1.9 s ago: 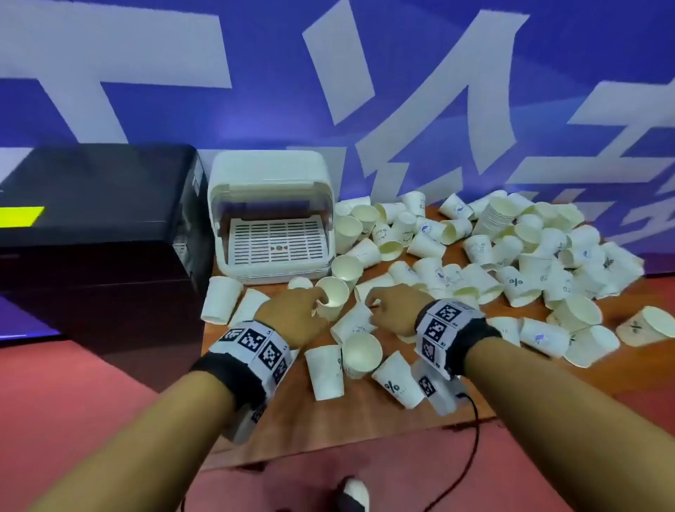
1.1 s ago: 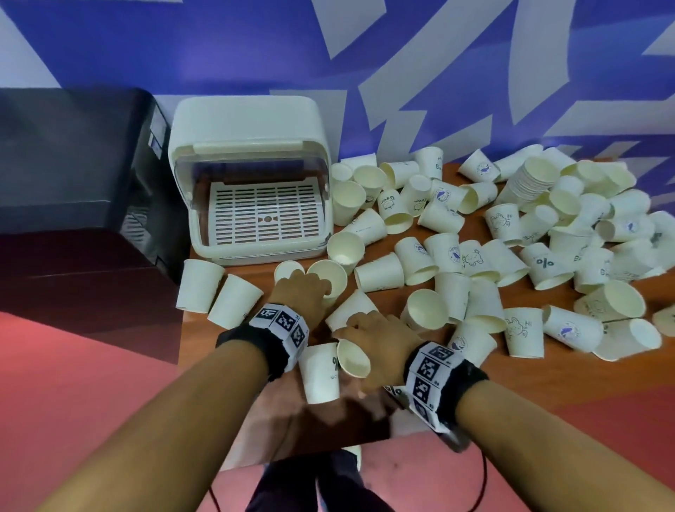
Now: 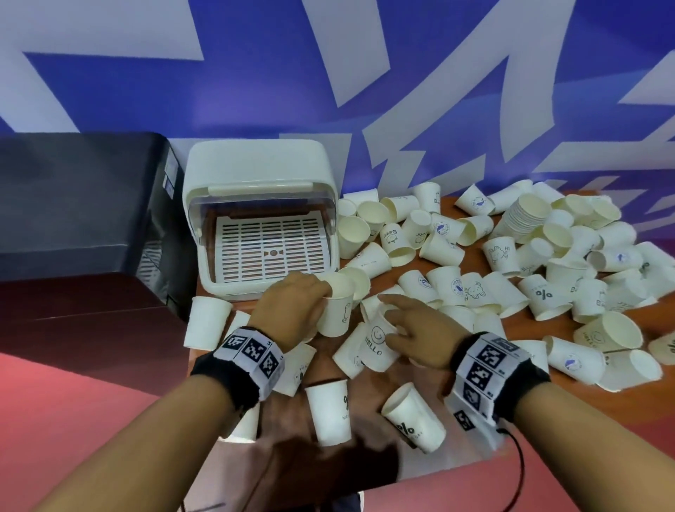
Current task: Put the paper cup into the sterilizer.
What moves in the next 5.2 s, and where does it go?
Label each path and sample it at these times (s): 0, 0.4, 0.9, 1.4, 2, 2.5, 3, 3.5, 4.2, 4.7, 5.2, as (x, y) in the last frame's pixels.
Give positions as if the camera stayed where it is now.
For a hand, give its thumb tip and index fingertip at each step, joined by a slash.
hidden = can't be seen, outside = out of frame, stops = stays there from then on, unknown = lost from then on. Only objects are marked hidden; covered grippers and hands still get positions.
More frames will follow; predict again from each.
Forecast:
white paper cup: (335, 304) (270, 271) (218, 242) (220, 246) (225, 254) (225, 258) (229, 263) stops
paper cup with HELLO smiley: (380, 340) (319, 285) (264, 257) (264, 243) (267, 253) (268, 258) stops
white paper cup: (355, 284) (355, 284) (355, 284) (355, 284) (355, 284) (355, 284) (355, 284) (355, 284) (354, 284) (351, 290) (349, 270)
white paper cup: (382, 301) (382, 301) (382, 301) (382, 301) (382, 301) (382, 301) (382, 301) (382, 301) (384, 305) (378, 301) (387, 277)
left hand: (319, 310)/(322, 302) (261, 264)/(265, 258) (212, 244)/(215, 244) (223, 254)/(224, 254) (229, 263)/(232, 262) (229, 269)/(234, 259) (265, 289)/(273, 279) (323, 306)/(328, 290) (347, 299)/(352, 292) (342, 294)/(347, 288) (339, 263)/(340, 260)
right hand: (384, 337)/(389, 334) (329, 282)/(327, 271) (278, 247)/(277, 247) (271, 243)/(277, 245) (274, 257)/(275, 256) (274, 271)/(268, 267) (327, 267)/(323, 269) (379, 296)/(368, 289) (395, 307)/(390, 285) (400, 296)/(390, 275) (400, 270)/(384, 260)

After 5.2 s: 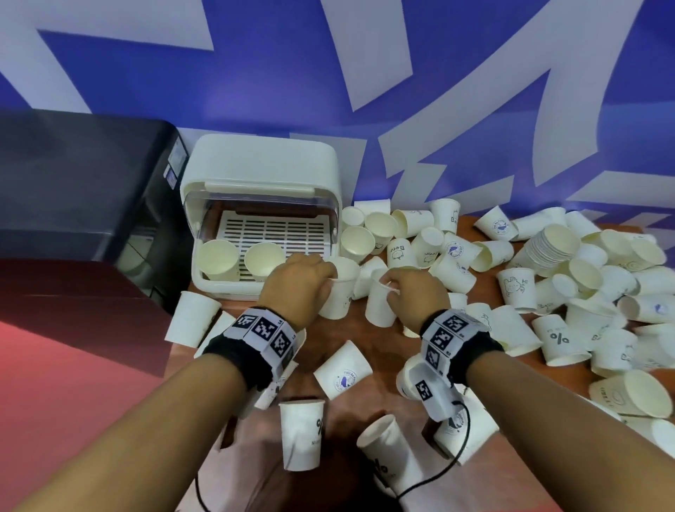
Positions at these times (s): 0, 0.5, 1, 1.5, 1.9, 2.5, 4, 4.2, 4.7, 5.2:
white paper cup: (340, 287) (254, 252) (206, 232) (214, 239) (217, 251) (221, 261) stops
white paper cup: (382, 299) (320, 259) (262, 240) (259, 244) (261, 253) (264, 263) stops
paper cup with blue logo: (343, 371) (343, 371) hidden hidden hidden hidden (366, 373) (356, 341) (272, 255) (208, 232)
white paper cup: (409, 378) (409, 378) (409, 378) (409, 378) (409, 378) (409, 378) (423, 374) (411, 344) (344, 275) (277, 240)
left hand: (329, 279)/(332, 274) (246, 253)/(251, 247) (204, 239)/(206, 242) (212, 246)/(214, 251) (213, 255)/(217, 260) (241, 276)/(249, 264) (370, 367)/(371, 355) (359, 344)/(359, 333) (272, 263)/(276, 256) (204, 240)/(208, 235)
right hand: (397, 292)/(381, 280) (333, 254)/(326, 249) (271, 237)/(269, 237) (268, 249)/(265, 251) (270, 258)/(263, 260) (292, 260)/(288, 256) (422, 352)/(416, 352) (417, 321)/(411, 318) (362, 261)/(360, 267) (297, 225)/(300, 241)

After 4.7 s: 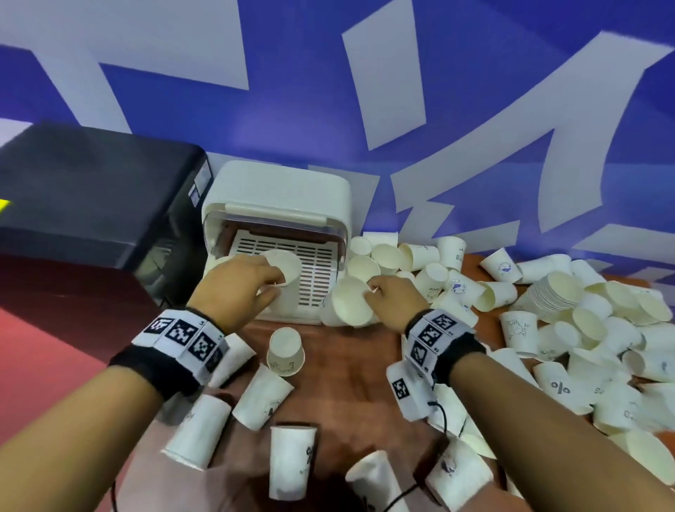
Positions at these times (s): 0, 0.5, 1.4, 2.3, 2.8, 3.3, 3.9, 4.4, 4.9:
paper cup with blue logo: (281, 277) (221, 249) (226, 266) (230, 276) stops
white paper cup: (347, 303) (283, 262) (273, 277) stops
paper cup with percent sign: (377, 483) (377, 483) (377, 483) (377, 483) (377, 483) (377, 490) (367, 413) (297, 318) (240, 269)
paper cup with blue logo: (459, 473) (459, 473) (459, 473) (459, 473) (459, 473) (456, 476) (433, 446) (366, 345) (306, 290)
left hand: (280, 285)/(285, 279) (219, 257)/(223, 253) (222, 274)/(227, 276) (295, 352)/(303, 340) (393, 429)/(390, 417) (394, 466)/(380, 449) (379, 405)/(378, 392) (298, 317)/(304, 308) (227, 270)/(239, 261)
right hand: (366, 290)/(363, 296) (307, 251)/(308, 266) (292, 270)/(296, 285) (368, 337)/(375, 349) (457, 409)/(452, 407) (466, 448)/(466, 439) (439, 428)/(432, 413) (375, 332)/(366, 320) (316, 287)/(312, 282)

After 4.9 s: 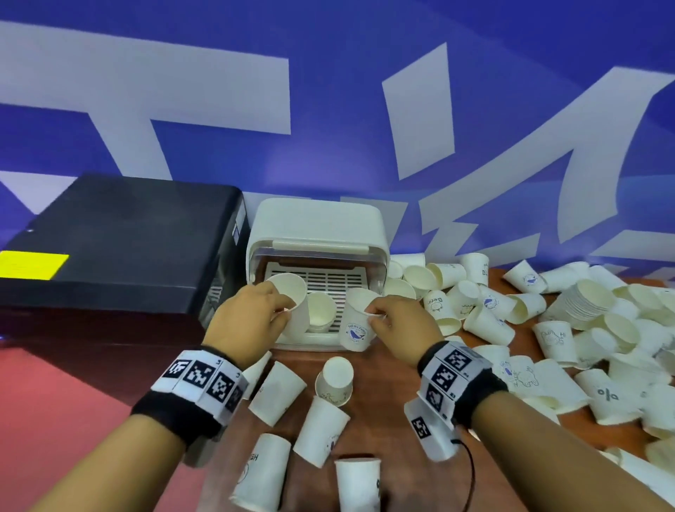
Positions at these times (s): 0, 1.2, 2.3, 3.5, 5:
paper cup with percent sign: (290, 303) (271, 289) (269, 303) (269, 303) hidden
paper cup with blue logo: (359, 319) (324, 289) (316, 310) stops
white paper cup with small print: (321, 431) (321, 431) (321, 431) (323, 440) (272, 329)
paper cup with percent sign: (359, 485) (359, 485) (359, 485) (359, 498) (338, 349)
left hand: (289, 307)/(297, 296) (277, 291)/(280, 291) (302, 305)/(307, 293) (326, 423)/(331, 394) (267, 337)/(278, 330)
right hand: (372, 316)/(365, 311) (334, 297)/(330, 298) (345, 319)/(335, 318) (352, 466)/(348, 443) (352, 351)/(348, 345)

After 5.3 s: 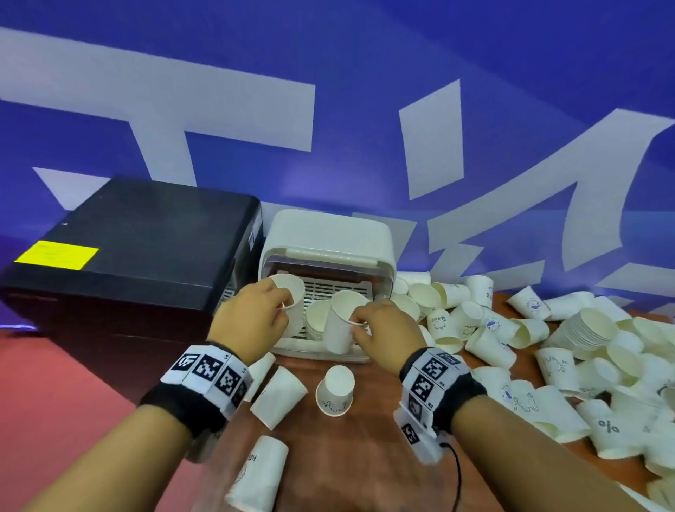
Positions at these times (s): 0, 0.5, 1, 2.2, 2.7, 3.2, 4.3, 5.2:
white paper cup with small print: (288, 303) (283, 284) (282, 288) (279, 311) stops
paper cup with percent sign: (343, 322) (329, 296) (324, 296) (318, 314) stops
plain white paper cup: (278, 397) (278, 397) (278, 397) (278, 397) (288, 390) (291, 389) (284, 321) (263, 283)
white paper cup with black print: (335, 391) (335, 391) (335, 391) (335, 391) (331, 392) (337, 390) (363, 328) (356, 315)
left hand: (284, 305)/(293, 299) (280, 291)/(288, 286) (278, 296)/(287, 293) (296, 374)/(296, 345) (300, 393)/(295, 360) (306, 397)/(299, 362) (298, 344)/(285, 296) (266, 304)/(263, 259)
right hand: (355, 322)/(350, 316) (341, 304)/(338, 303) (336, 308)/(333, 309) (321, 365)/(328, 345) (322, 400)/(328, 363) (338, 400)/(340, 364) (358, 358)/(366, 287) (345, 340)/(357, 287)

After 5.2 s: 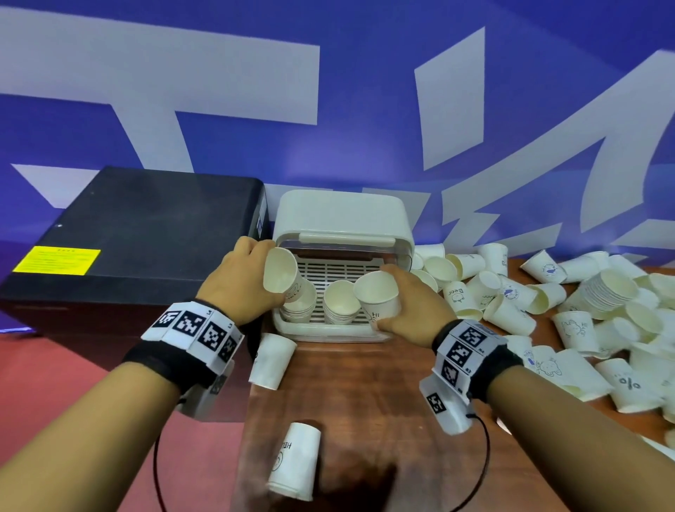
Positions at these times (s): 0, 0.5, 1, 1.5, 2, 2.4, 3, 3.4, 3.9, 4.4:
plain white paper cup: (282, 273) (291, 272) (296, 277) (298, 285) (300, 290) (303, 297) (299, 296) stops
white paper cup with black print: (379, 298) (375, 292) (363, 281) (353, 283) (346, 289) (342, 298) stops
left hand: (287, 296)/(278, 248) (294, 294)/(288, 243) (294, 297)/(294, 248) (289, 301)/(297, 255) (291, 306)/(299, 263) (294, 314)/(303, 268) (297, 311)/(304, 281) (291, 341)/(293, 331) (283, 354)/(286, 328) (286, 365)/(288, 335)
right hand: (371, 325)/(378, 268) (365, 306)/(377, 269) (354, 302)/(366, 259) (346, 300)/(359, 260) (344, 305)/(352, 263) (342, 313)/(348, 271) (350, 315)/(354, 275) (351, 332)/(360, 325) (333, 369)/(345, 367) (288, 480)/(282, 397)

